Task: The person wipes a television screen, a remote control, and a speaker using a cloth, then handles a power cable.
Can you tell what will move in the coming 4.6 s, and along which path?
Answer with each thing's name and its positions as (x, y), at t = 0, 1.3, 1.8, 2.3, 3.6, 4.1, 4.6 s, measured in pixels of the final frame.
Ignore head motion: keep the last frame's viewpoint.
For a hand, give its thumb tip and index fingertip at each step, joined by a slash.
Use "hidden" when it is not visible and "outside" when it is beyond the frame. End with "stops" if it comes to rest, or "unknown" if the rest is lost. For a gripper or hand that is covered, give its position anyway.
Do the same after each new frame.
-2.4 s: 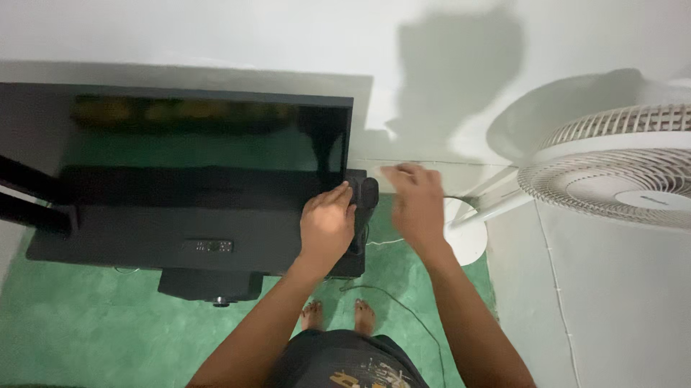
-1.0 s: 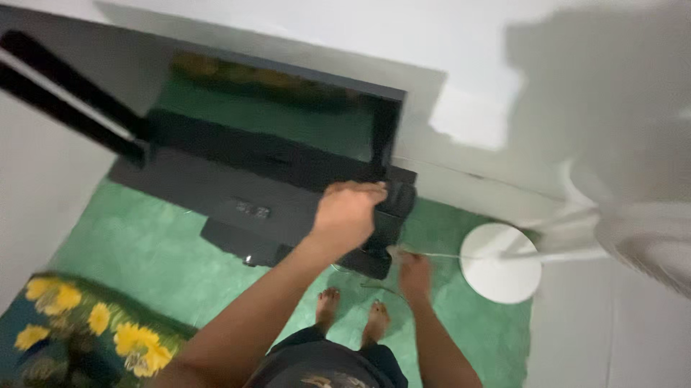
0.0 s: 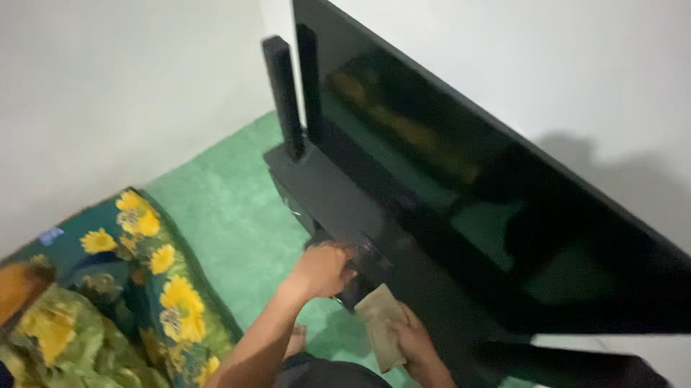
beige cleaning cloth: (380, 323) (312, 65) (296, 88) (282, 110) (294, 56) (277, 51) (265, 63)
left hand: (352, 274)/(355, 252) (303, 48)/(304, 27) (306, 45)/(305, 28) (307, 48)/(303, 27) (287, 60)/(308, 36) (286, 63)/(310, 44) (273, 65)/(275, 87)
right hand: (387, 319)/(394, 305) (305, 78)/(319, 61) (297, 107)/(311, 107) (301, 83)/(315, 90) (282, 65)/(298, 49) (261, 56)/(280, 47) (242, 57)/(263, 55)

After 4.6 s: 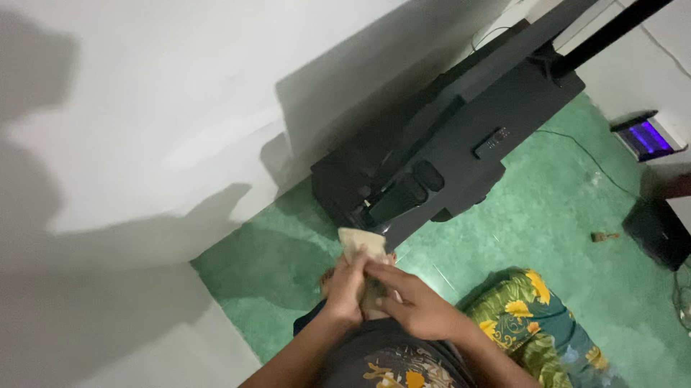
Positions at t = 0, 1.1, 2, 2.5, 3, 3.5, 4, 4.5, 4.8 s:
beige cleaning cloth: (366, 257) (357, 228) (371, 180) (354, 208) (327, 249) (511, 237) outside outside outside
left hand: (364, 244)/(379, 243) (357, 215)/(352, 214) (370, 179)/(376, 176) (357, 202)/(361, 202) (334, 248)/(331, 242) (512, 232)/(509, 213) outside outside outside
right hand: (387, 289)/(380, 255) (423, 207)/(408, 192) (421, 217)/(407, 198) (421, 218)/(409, 195) (443, 204)/(432, 183) (632, 248)/(631, 229) outside outside outside

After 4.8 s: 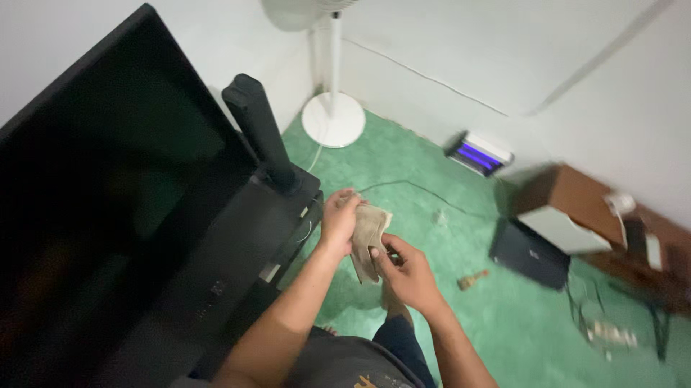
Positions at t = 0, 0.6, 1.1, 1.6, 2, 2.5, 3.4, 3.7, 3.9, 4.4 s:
beige cleaning cloth: (367, 240) (365, 162) (359, 175) (346, 166) (340, 167) (338, 170) (347, 166) (357, 164) (363, 173) (344, 161)
white power cable with plug: (315, 160) (315, 160) (315, 160) (318, 144) (318, 154) (318, 154) (308, 139) (308, 138) (302, 143) (305, 149)
left hand: (354, 195)/(353, 191) (332, 156)/(337, 162) (336, 161)/(319, 176) (327, 158)/(306, 176) (322, 161)/(304, 179) (321, 162)/(305, 177) (328, 157)/(315, 164) (340, 156)/(322, 163) (344, 163)/(329, 168) (325, 143)/(316, 147)
right hand: (373, 251)/(373, 238) (342, 118)/(338, 119) (324, 146)/(322, 148) (298, 165)/(291, 164) (293, 174)/(291, 181) (301, 181)/(291, 179) (312, 155)/(301, 146) (325, 154)/(321, 153) (337, 161)/(333, 160) (340, 169)/(331, 169)

